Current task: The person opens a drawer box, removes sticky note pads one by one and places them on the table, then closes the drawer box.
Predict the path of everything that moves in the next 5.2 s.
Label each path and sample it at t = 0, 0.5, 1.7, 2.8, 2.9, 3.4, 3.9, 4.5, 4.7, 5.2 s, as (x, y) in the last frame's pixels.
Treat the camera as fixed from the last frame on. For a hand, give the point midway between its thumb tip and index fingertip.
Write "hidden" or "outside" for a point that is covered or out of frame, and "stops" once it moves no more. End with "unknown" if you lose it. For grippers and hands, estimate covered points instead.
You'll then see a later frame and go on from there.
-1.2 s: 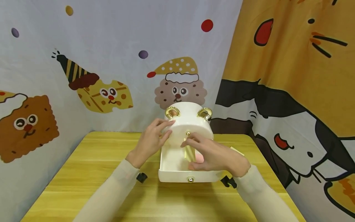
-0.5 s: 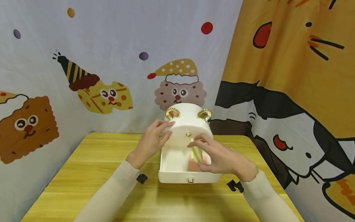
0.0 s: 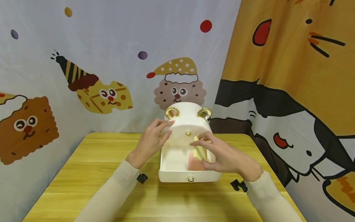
yellow sticky note pad: (200, 150) (205, 148) (219, 147) (227, 150) (227, 150) (229, 152) (231, 154) (232, 157) (232, 159) (233, 163)
right hand: (197, 155) (202, 153) (217, 148) (225, 150) (225, 150) (226, 152) (228, 153) (231, 157) (231, 159) (231, 164)

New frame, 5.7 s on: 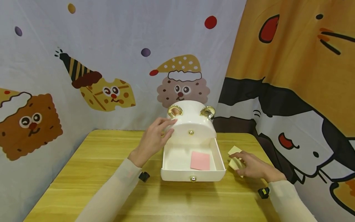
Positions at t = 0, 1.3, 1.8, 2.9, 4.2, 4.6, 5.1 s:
right hand: (234, 166) (228, 166) (228, 163) (230, 154) (218, 146) (210, 146) (203, 149)

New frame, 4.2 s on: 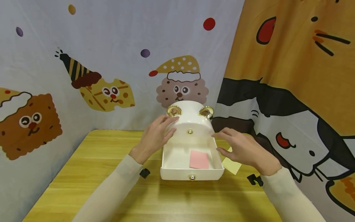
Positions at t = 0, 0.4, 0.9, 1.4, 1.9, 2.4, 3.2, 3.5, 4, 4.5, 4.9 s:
right hand: (216, 145) (208, 145) (201, 148) (196, 153) (193, 156) (191, 159) (194, 160) (194, 160) (191, 160) stops

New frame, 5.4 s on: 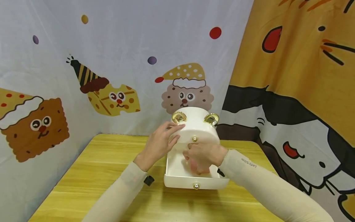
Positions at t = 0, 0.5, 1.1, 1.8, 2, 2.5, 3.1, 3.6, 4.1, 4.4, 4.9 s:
pink sticky note pad: (198, 167) (197, 165) (196, 163) (196, 161) (196, 160) (198, 158) (203, 157) (206, 157) (208, 156) (210, 156) (214, 156)
right hand: (194, 167) (196, 166) (194, 166) (194, 164) (193, 163) (196, 162) (199, 159) (202, 159) (203, 157) (204, 156) (209, 157)

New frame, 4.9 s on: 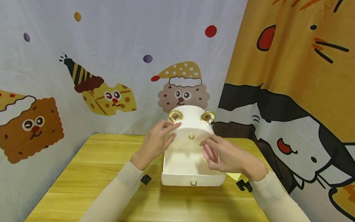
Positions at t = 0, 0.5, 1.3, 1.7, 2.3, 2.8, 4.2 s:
pink sticky note pad: (210, 154) (215, 153) (221, 151) (226, 153) (232, 157) (236, 158) (246, 163)
right hand: (206, 154) (210, 155) (218, 151) (221, 152) (227, 157) (232, 159) (242, 164)

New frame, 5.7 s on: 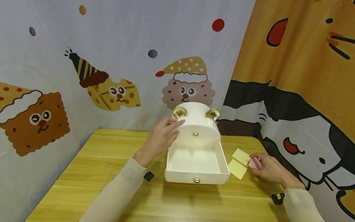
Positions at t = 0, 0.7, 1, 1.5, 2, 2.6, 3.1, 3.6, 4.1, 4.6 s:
pink sticky note pad: (255, 164) (255, 165) (255, 166) (255, 166) (255, 166) (263, 168) stops
right hand: (252, 165) (252, 166) (254, 167) (254, 167) (254, 167) (250, 161) (238, 160) (231, 161) (227, 163) (214, 177)

